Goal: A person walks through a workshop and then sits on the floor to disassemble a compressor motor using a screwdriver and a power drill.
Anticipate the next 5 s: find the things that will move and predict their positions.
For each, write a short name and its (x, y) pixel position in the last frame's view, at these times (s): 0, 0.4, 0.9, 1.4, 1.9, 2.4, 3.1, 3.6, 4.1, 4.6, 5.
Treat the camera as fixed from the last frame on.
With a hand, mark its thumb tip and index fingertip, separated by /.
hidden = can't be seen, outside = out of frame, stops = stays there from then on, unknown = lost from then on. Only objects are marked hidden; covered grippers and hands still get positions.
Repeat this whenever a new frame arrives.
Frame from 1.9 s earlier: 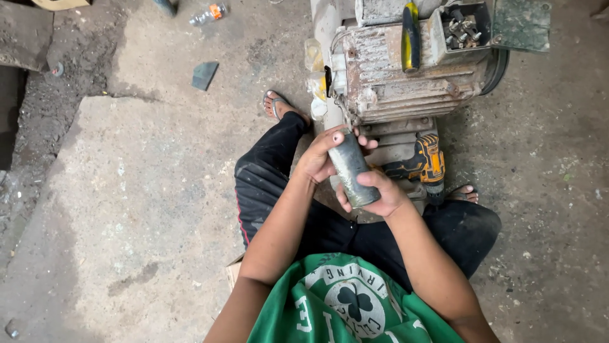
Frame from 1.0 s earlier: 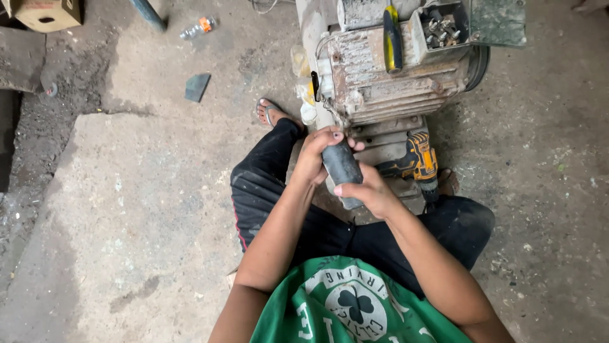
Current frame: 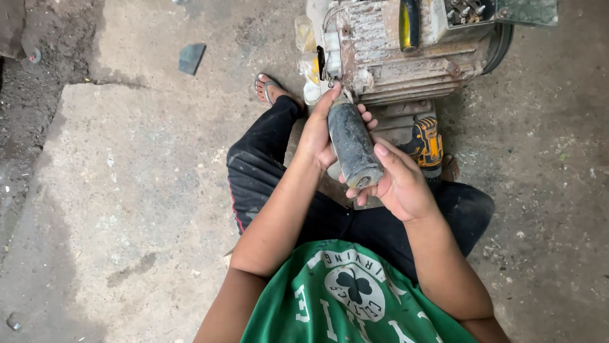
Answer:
gray cylindrical capacitor casing: (354, 145) (343, 159) (335, 158) (326, 138) (325, 137) (317, 122) (312, 122) (310, 124) (324, 148) (324, 153) (325, 145)
yellow and black screwdriver: (409, 19) (409, 19) (409, 19) outside (399, 173) (413, 159) outside (410, 9) (449, 17) (404, 166) (393, 157)
round gray end cap: hidden (340, 124) (337, 124) (328, 116) (329, 115) (324, 113) (320, 117) (315, 119) (323, 122) stops
left hand: (339, 85)/(363, 107) (341, 134)/(344, 128) (341, 139)/(338, 121) (339, 136)/(321, 115) (336, 136)/(325, 112) (331, 128)/(313, 102) (328, 130)/(306, 107) (325, 130)/(300, 114) (333, 136)/(315, 116) (333, 138)/(334, 129) (335, 134)/(328, 118)
right hand: (376, 150)/(355, 135) (346, 175)/(359, 142) (370, 124)/(371, 110) (404, 25)/(422, 1) (417, 195)/(419, 174) (429, 181)/(439, 166) (403, 20)/outside (404, 40)/(421, 15) (432, 56)/(453, 35) (421, 192)/(422, 163) (411, 176)/(409, 154)

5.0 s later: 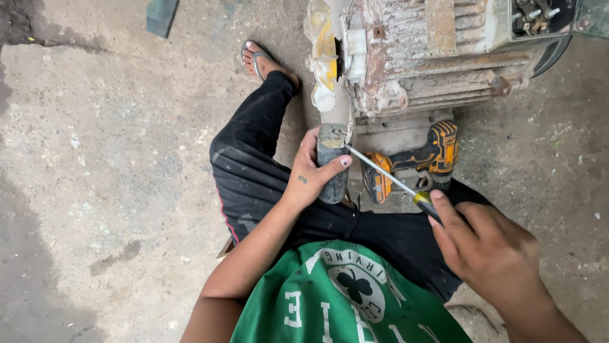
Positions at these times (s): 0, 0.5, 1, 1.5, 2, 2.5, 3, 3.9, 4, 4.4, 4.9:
gray cylindrical capacitor casing: (333, 167) (330, 157) (322, 145) (328, 149) (334, 187) (340, 194) (336, 189) (379, 210) (380, 214) (381, 217) (367, 195)
yellow and black screwdriver: (415, 195) (398, 190) (387, 187) (394, 192) (403, 202) (506, 22) outside (469, 50) stops
round gray end cap: (334, 135) (328, 133) (323, 126) (333, 122) (336, 135) (337, 136) (334, 130) (353, 131) (358, 137) (344, 146) (344, 146)
left hand: (347, 159)/(336, 132) (352, 155)/(328, 120) (345, 148)/(324, 124) (352, 155)/(326, 123) (352, 156)/(342, 141) (361, 161)/(344, 151) (351, 163)/(336, 140) (348, 147)/(337, 120) (350, 161)/(345, 134) (368, 198)/(373, 170) (378, 191)/(366, 157)
right hand: (434, 219)/(435, 196) (415, 216)/(418, 187) (399, 216)/(405, 188) (414, 221)/(409, 194) (427, 237)/(428, 208) (492, 70)/(505, 40) (441, 34)/outside (369, 225)/(371, 185) (372, 231)/(371, 192) (367, 234)/(375, 189) (350, 196)/(363, 154)

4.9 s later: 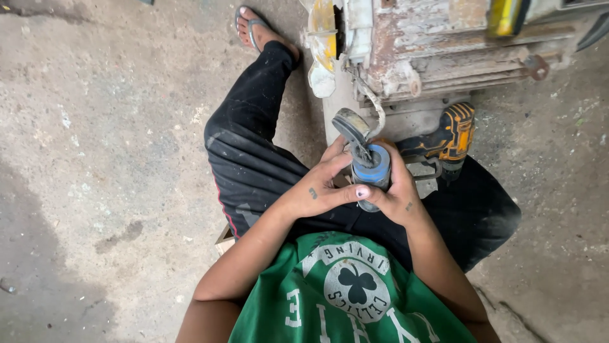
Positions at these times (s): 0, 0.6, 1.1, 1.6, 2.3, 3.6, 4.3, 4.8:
gray cylindrical capacitor casing: (371, 189) (364, 177) (386, 184) (401, 219) (375, 180) (368, 211) (372, 195) (381, 209)
blue cylindrical capacitor: (371, 165) (358, 164) (376, 171) (385, 178) (364, 165) (367, 177) (354, 173) (364, 174)
round gray end cap: (351, 126) (344, 129) (368, 133) (371, 130) (366, 137) (366, 127) (355, 130) (370, 114)
left hand: (383, 189)/(372, 146) (340, 136)/(345, 112) (367, 145)/(362, 110) (370, 108)/(362, 127) (361, 171)/(357, 151) (357, 184)/(365, 172) (354, 144)/(341, 158) (367, 147)/(353, 146)
right hand: (352, 188)/(368, 141) (343, 176)/(360, 144) (364, 189)/(369, 154) (398, 193)/(369, 190) (345, 178)/(363, 152) (349, 200)/(354, 164) (346, 186)/(353, 158) (357, 197)/(357, 169)

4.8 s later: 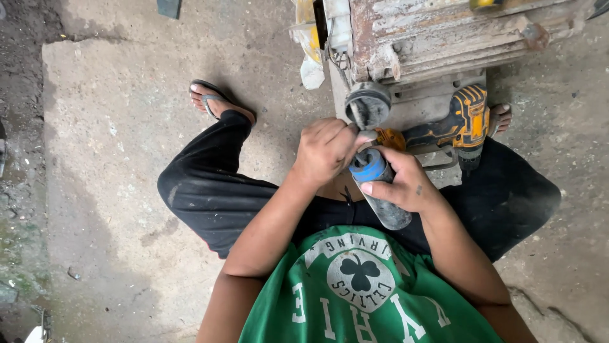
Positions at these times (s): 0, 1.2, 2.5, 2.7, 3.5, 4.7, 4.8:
gray cylindrical capacitor casing: (385, 200) (390, 206) (397, 203) (394, 198) (375, 168) (391, 234) (395, 238)
blue cylindrical capacitor: (367, 166) (374, 169) (382, 167) (379, 163) (362, 160) (366, 171) (371, 172)
round gray end cap: (367, 105) (354, 108) (351, 120) stops
left hand: (366, 137)/(353, 138) (339, 116)/(342, 115) (342, 126)/(340, 127) (335, 124)/(323, 108) (365, 178)/(360, 159) (346, 144)/(348, 142) (371, 166)/(359, 139)
right hand: (361, 188)/(361, 161) (364, 193)/(362, 161) (378, 193)/(372, 163) (374, 184)/(370, 153) (345, 173)/(362, 139) (374, 214)/(372, 169) (386, 208)/(372, 181)

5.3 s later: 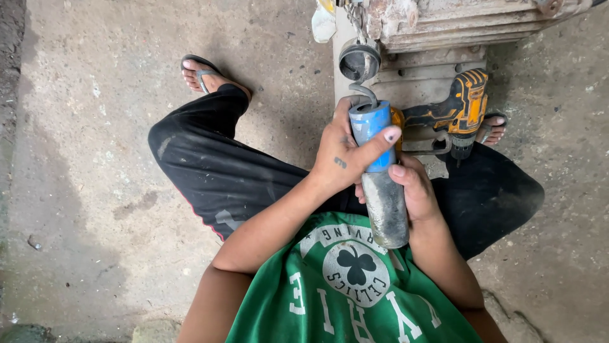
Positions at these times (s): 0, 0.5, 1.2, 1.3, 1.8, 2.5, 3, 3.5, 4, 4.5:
blue cylindrical capacitor: (373, 136) (375, 139) (381, 140) (380, 140) (383, 140) (386, 138) stops
left hand: (394, 135)/(369, 111) (368, 107)/(370, 100) (366, 117)/(374, 100) (365, 116)/(375, 96) (354, 122)/(368, 85) (361, 118)/(374, 87) (365, 126)/(370, 80) (376, 154)/(367, 86) (366, 155)/(367, 85) (372, 154)/(371, 82)
right hand: (391, 173)/(368, 168) (398, 166)/(363, 176) (406, 166)/(361, 178) (406, 167)/(360, 176) (410, 167)/(357, 169) (414, 165)/(364, 178) (409, 165)/(361, 178) (409, 174)/(372, 176) (397, 176)/(370, 166) (402, 172)/(367, 169)

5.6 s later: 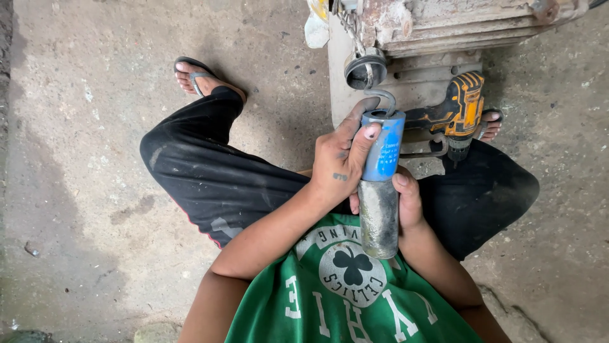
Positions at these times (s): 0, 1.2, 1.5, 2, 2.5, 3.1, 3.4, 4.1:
gray cylindrical capacitor casing: (379, 217) (369, 218) (368, 219) (369, 217) (367, 211) (396, 112) (392, 113) (373, 101)
blue cylindrical capacitor: (382, 146) (375, 149) (373, 150) (375, 148) (371, 145) (398, 99) (392, 101) (377, 90)
left hand: (375, 128)/(374, 97) (361, 127)/(368, 103) (357, 129)/(365, 104) (364, 130)/(367, 98) (361, 146)/(362, 100) (382, 155)/(364, 92) (392, 124)/(381, 81) (393, 115)/(381, 87)
right hand: (398, 182)/(360, 185) (378, 182)/(360, 180) (373, 184)/(358, 180) (379, 182)/(356, 180) (368, 180)/(359, 153) (363, 130)/(394, 64) (371, 120)/(392, 74) (419, 101)/(419, 112)

